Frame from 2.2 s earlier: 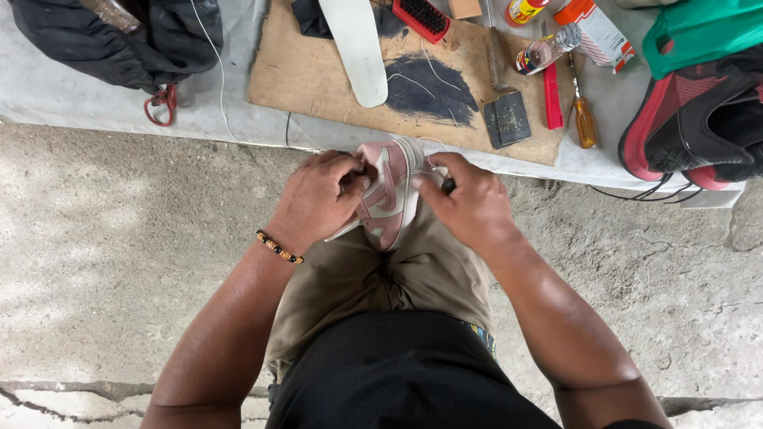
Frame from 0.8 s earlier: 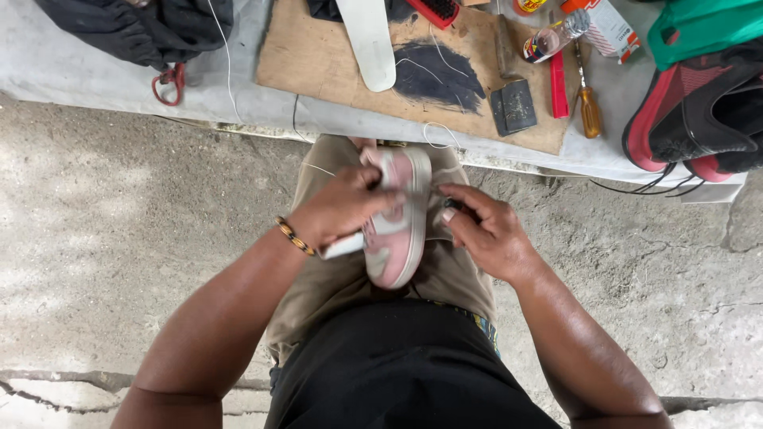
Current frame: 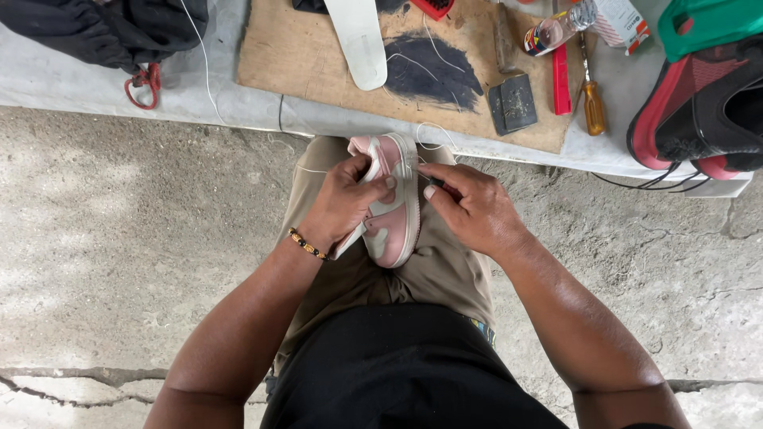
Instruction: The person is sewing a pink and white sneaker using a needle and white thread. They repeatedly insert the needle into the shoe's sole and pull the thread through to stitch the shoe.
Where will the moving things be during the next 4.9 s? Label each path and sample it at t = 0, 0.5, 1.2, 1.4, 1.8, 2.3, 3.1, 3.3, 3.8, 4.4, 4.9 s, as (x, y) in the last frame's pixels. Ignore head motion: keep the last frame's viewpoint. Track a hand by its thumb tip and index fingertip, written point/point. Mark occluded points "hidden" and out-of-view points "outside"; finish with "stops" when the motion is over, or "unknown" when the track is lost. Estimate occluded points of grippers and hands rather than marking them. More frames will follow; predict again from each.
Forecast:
pink and white sneaker: (391, 204) (379, 177) (374, 156) (374, 156) (382, 154) (386, 200) (383, 202) (384, 199) (381, 197) (384, 212) (384, 212)
stitching awl with red and black handle: (435, 182) (428, 178) (426, 166) (419, 164) (421, 162) (421, 163) (420, 165) (424, 167) (424, 161) (435, 161) (437, 166)
white sewing thread: (434, 138) (434, 138) (434, 138) (434, 138) (427, 129) (353, 163) (422, 129) (422, 130) (427, 143) (413, 159) (420, 157)
left hand: (406, 183)/(389, 188) (398, 183)/(384, 182) (399, 183)/(382, 184) (399, 183)/(382, 183) (366, 167)/(365, 155) (335, 169)/(341, 166) (366, 179)/(380, 170) (358, 185)/(383, 173) (367, 172)/(377, 165) (298, 152)/(305, 145) (350, 147)/(353, 134)
right hand: (427, 184)/(418, 163) (428, 182)/(416, 164) (428, 170)/(416, 165) (420, 171)/(414, 166) (420, 174)/(419, 160) (418, 172)/(428, 163) (412, 170)/(425, 162) (414, 176)/(429, 163) (431, 171)/(424, 172) (433, 162)/(426, 150) (436, 170)/(428, 157)

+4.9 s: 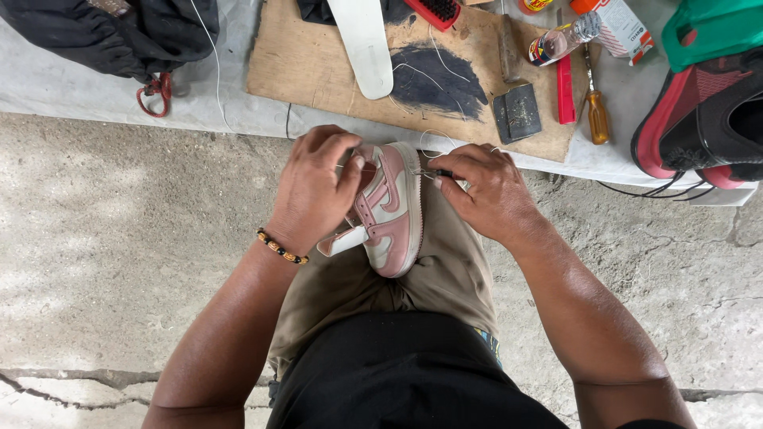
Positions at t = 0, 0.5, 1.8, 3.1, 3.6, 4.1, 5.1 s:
stitching awl with red and black handle: (441, 174) (505, 211) (485, 172) (440, 181) (439, 182) (452, 193) (424, 180)
white sewing thread: (424, 164) (492, 194) (449, 183) (424, 172) (418, 176) (433, 143) (433, 143)
left hand: (355, 154)/(358, 142) (444, 173)/(448, 166) (391, 136)/(399, 119) (358, 179)/(363, 173) (341, 169)/(324, 178) (396, 186)/(391, 184) (391, 188)/(391, 184)
right hand: (440, 177)/(433, 165) (506, 219)/(474, 198) (464, 177)/(453, 163) (407, 178)/(436, 177) (409, 183)/(435, 187) (439, 192)/(429, 172) (425, 183)/(417, 180)

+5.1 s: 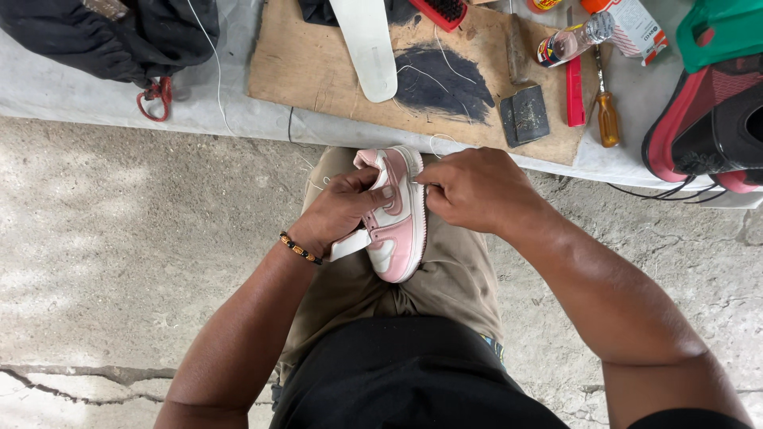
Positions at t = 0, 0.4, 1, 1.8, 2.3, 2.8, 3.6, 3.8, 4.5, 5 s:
pink and white sneaker: (393, 214) (392, 211) (390, 199) stops
stitching awl with red and black handle: (428, 185) (425, 182) (429, 174) (428, 175) (452, 176) (452, 178) (450, 178) (479, 210) (565, 203) (674, 196)
white sewing thread: (435, 145) (435, 145) (350, 179) (436, 142) (432, 156) (421, 168) (426, 168) (441, 178) (504, 185) (622, 204)
left hand: (395, 192)/(394, 188) (393, 192)/(386, 193) (332, 186)/(331, 180) (375, 195)/(397, 168) (378, 173)/(384, 157) (300, 154)/(300, 142) (320, 155)/(320, 141) (376, 167)/(376, 147) (490, 196)/(488, 188) (362, 156)/(362, 152)
right hand: (430, 188)/(421, 183) (419, 189)/(429, 180) (425, 183)/(434, 170) (423, 182)/(439, 170) (416, 188)/(439, 173) (439, 181)/(436, 164) (448, 182)/(439, 171) (471, 199)/(451, 193) (453, 185)/(445, 180) (603, 186)/(638, 144)

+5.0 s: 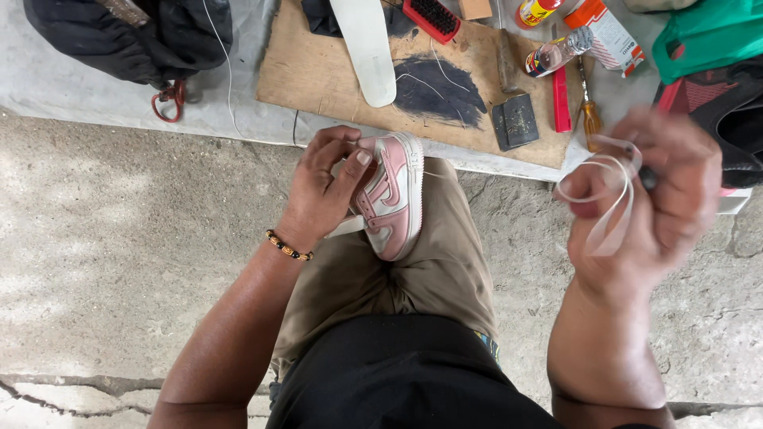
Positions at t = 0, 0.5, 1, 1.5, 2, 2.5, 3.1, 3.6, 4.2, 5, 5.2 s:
pink and white sneaker: (390, 197) (390, 197) (390, 197) (389, 195) (391, 197) (393, 216) stops
stitching awl with red and black handle: (645, 178) (447, 178) (457, 187) (438, 184) (484, 185) (445, 208) (440, 203) (425, 195) stops
white sewing thread: (602, 191) (432, 166) (433, 173) (422, 178) (431, 169) (431, 169) (431, 169) (431, 169) (419, 178) (430, 160) (430, 160)
left hand: (363, 154)/(362, 151) (367, 166)/(349, 188) (361, 176)/(365, 167) (345, 163)/(326, 173) (385, 189)/(378, 179) (395, 202)/(383, 202) (394, 202)/(391, 195) (389, 207)/(386, 201) (368, 188)/(350, 173) (374, 193)/(390, 188) (371, 198)/(391, 190)
right hand: (583, 172)/(612, 132) (431, 171)/(433, 159) (439, 183)/(437, 164) (408, 177)/(435, 185) (456, 188)/(472, 150) (431, 212)/(423, 192) (430, 205)/(418, 186) (428, 200)/(421, 196) (422, 199)/(425, 182) (415, 199)/(436, 192) (413, 198)/(433, 191)

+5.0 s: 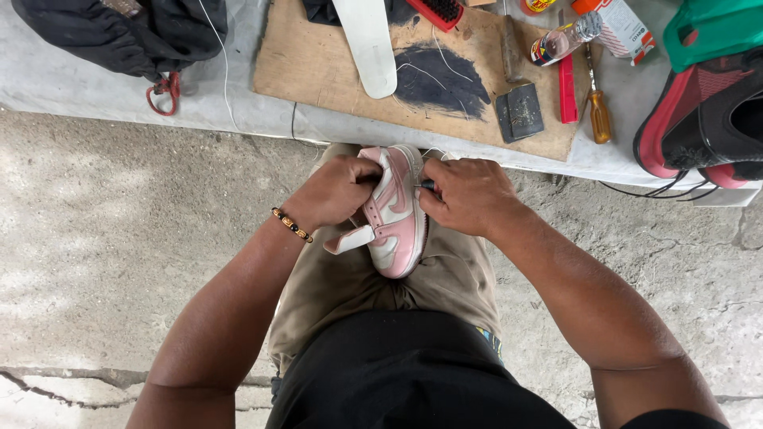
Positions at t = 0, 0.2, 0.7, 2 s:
stitching awl with red and black handle: (427, 185) (426, 184) (451, 185) (446, 179)
white sewing thread: (433, 153) (433, 152) (433, 166) (428, 168)
left hand: (376, 186)/(392, 182) (373, 192)/(393, 183) (380, 182)/(387, 171) (331, 174)/(335, 159)
right hand: (418, 192)/(438, 185) (416, 192)/(435, 184) (412, 201)/(451, 183) (444, 182)/(437, 170)

